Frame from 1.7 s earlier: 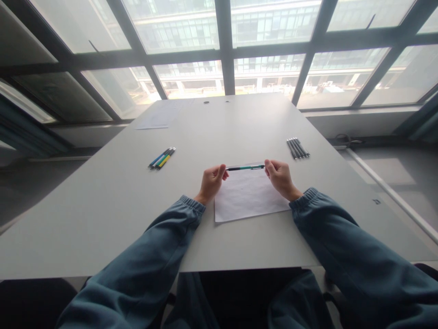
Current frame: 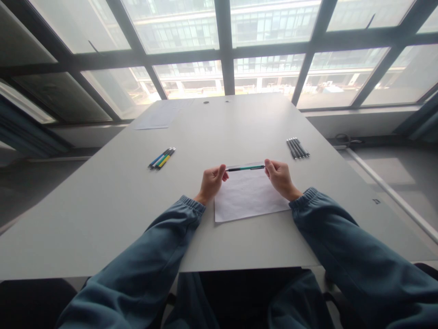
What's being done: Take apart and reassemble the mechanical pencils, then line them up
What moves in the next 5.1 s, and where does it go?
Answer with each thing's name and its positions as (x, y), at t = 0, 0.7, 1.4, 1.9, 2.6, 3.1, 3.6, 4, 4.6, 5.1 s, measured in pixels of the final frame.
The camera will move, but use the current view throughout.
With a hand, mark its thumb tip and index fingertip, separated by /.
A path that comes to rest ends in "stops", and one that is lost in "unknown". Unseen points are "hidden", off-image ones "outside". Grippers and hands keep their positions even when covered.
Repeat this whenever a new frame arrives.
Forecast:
left hand: (226, 165)/(227, 179) (225, 165)/(227, 180) (225, 165)/(226, 182) (225, 165)/(225, 183) (228, 166)/(228, 177) (231, 169)/(230, 170) (230, 168)/(228, 171) (227, 167)/(225, 179) (226, 167)/(223, 181) (233, 171)/(230, 176)
right hand: (266, 159)/(269, 176) (266, 159)/(269, 177) (265, 159)/(270, 177) (266, 159)/(270, 178) (265, 160)/(265, 173) (260, 163)/(260, 166) (258, 167)/(258, 168) (258, 168)/(258, 170) (258, 169)/(258, 169) (260, 164)/(261, 171)

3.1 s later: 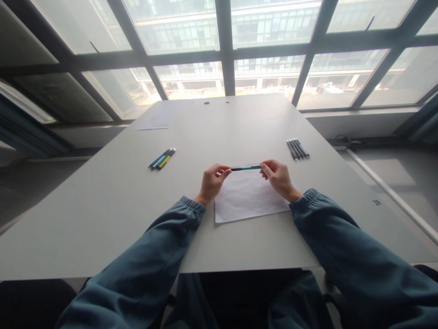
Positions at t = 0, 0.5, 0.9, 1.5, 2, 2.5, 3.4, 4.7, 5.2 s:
left hand: (232, 169)/(230, 170) (230, 168)/(228, 172) (227, 168)/(226, 179) (227, 168)/(223, 182) (233, 171)/(231, 176) (234, 172)/(232, 176) (229, 168)/(225, 185) (231, 169)/(231, 167) (233, 171)/(231, 171)
right hand: (261, 164)/(260, 167) (258, 168)/(258, 169) (258, 168)/(258, 171) (258, 170)/(258, 170) (261, 165)/(261, 172) (263, 161)/(268, 175) (257, 167)/(259, 174) stops

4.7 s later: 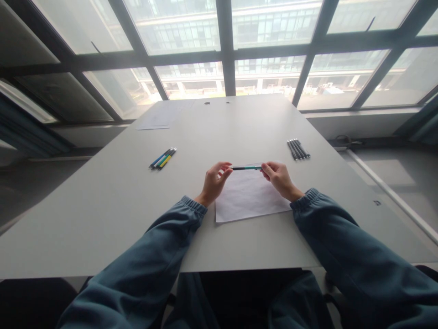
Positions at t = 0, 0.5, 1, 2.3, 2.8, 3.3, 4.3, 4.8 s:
teal pen with black grip: (248, 168) (248, 168) (248, 169) (249, 168) (248, 169) (248, 170) (251, 167) (259, 163)
left hand: (232, 169)/(232, 167) (234, 171)/(232, 171) (231, 170)/(229, 180) (233, 171)/(232, 164) (231, 169)/(232, 166) (229, 168)/(232, 167) (234, 172)/(236, 170) (224, 166)/(226, 167)
right hand: (261, 164)/(263, 174) (261, 163)/(263, 174) (261, 165)/(263, 176) (263, 162)/(264, 175) (262, 164)/(264, 175) (261, 164)/(264, 176) (265, 161)/(268, 175) (274, 159)/(272, 168)

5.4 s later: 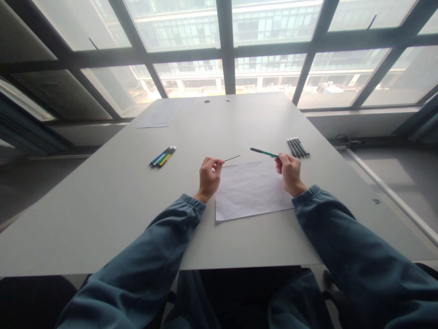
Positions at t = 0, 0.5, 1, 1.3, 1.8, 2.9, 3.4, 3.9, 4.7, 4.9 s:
teal pen with black grip: (265, 153) (254, 164) (252, 170) (252, 172) stops
thin pen refill: (231, 159) (244, 172) (247, 178) (246, 179) (245, 176) (250, 178) stops
left hand: (222, 161)/(223, 165) (236, 171)/(236, 175) (239, 176)/(238, 179) (239, 176)/(239, 179) (237, 174)/(238, 173) (238, 181)/(239, 177) (233, 173)/(232, 175) (227, 177)/(228, 177) (224, 169)/(227, 169) (225, 169)/(229, 169)
right hand: (278, 153)/(276, 162) (265, 161)/(265, 165) (262, 169)/(259, 168) (262, 173)/(259, 170) (251, 176)/(250, 176) (262, 177)/(259, 179) (261, 175)/(260, 178) (260, 174)/(260, 177) (265, 171)/(262, 172) (264, 171)/(261, 172)

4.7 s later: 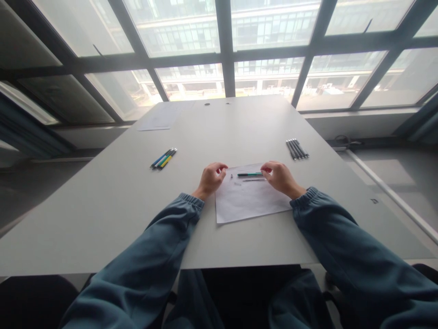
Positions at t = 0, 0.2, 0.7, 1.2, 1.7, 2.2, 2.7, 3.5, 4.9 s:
left hand: (224, 170)/(227, 170) (225, 170)/(229, 170) (237, 183)/(237, 182) (237, 184)/(236, 185) (235, 178)/(234, 179) (236, 178)/(236, 180) (238, 179)/(237, 180) (231, 176)/(233, 170) (238, 177)/(237, 175)
right hand: (264, 172)/(261, 173) (264, 172)/(261, 173) (261, 177)/(260, 180) (263, 178)/(261, 183) (260, 177)/(260, 181) (258, 176)/(258, 180) (253, 180)/(252, 182) (255, 175)/(255, 180) (255, 176)/(253, 181)

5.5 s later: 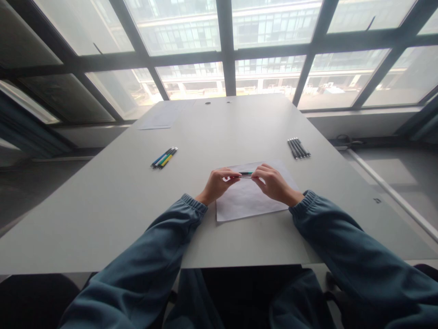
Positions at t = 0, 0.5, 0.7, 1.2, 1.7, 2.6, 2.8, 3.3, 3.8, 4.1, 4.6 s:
teal pen with black grip: (250, 174) (250, 174) (250, 174) (252, 173) (253, 174) (260, 165) (256, 168) (251, 173) stops
thin pen refill: (246, 177) (244, 177) (243, 171) (238, 167) (238, 168) (232, 165) (236, 168) hidden hidden hidden hidden
left hand: (242, 179)/(242, 177) (241, 177)/(241, 179) (236, 172)/(236, 174) (232, 168)/(232, 171) (232, 169)/(232, 171) (226, 166)/(227, 168) (229, 169)/(230, 171) (234, 173)/(235, 176) (234, 173)/(235, 175) (236, 174)/(236, 174) (236, 174)/(238, 171)
right hand: (254, 178)/(252, 183) (251, 178)/(248, 181) (264, 164)/(256, 165) (257, 174)/(254, 169) (258, 175)/(256, 176) (266, 166)/(264, 168) (263, 169)/(261, 169) (257, 175)/(252, 174) stops

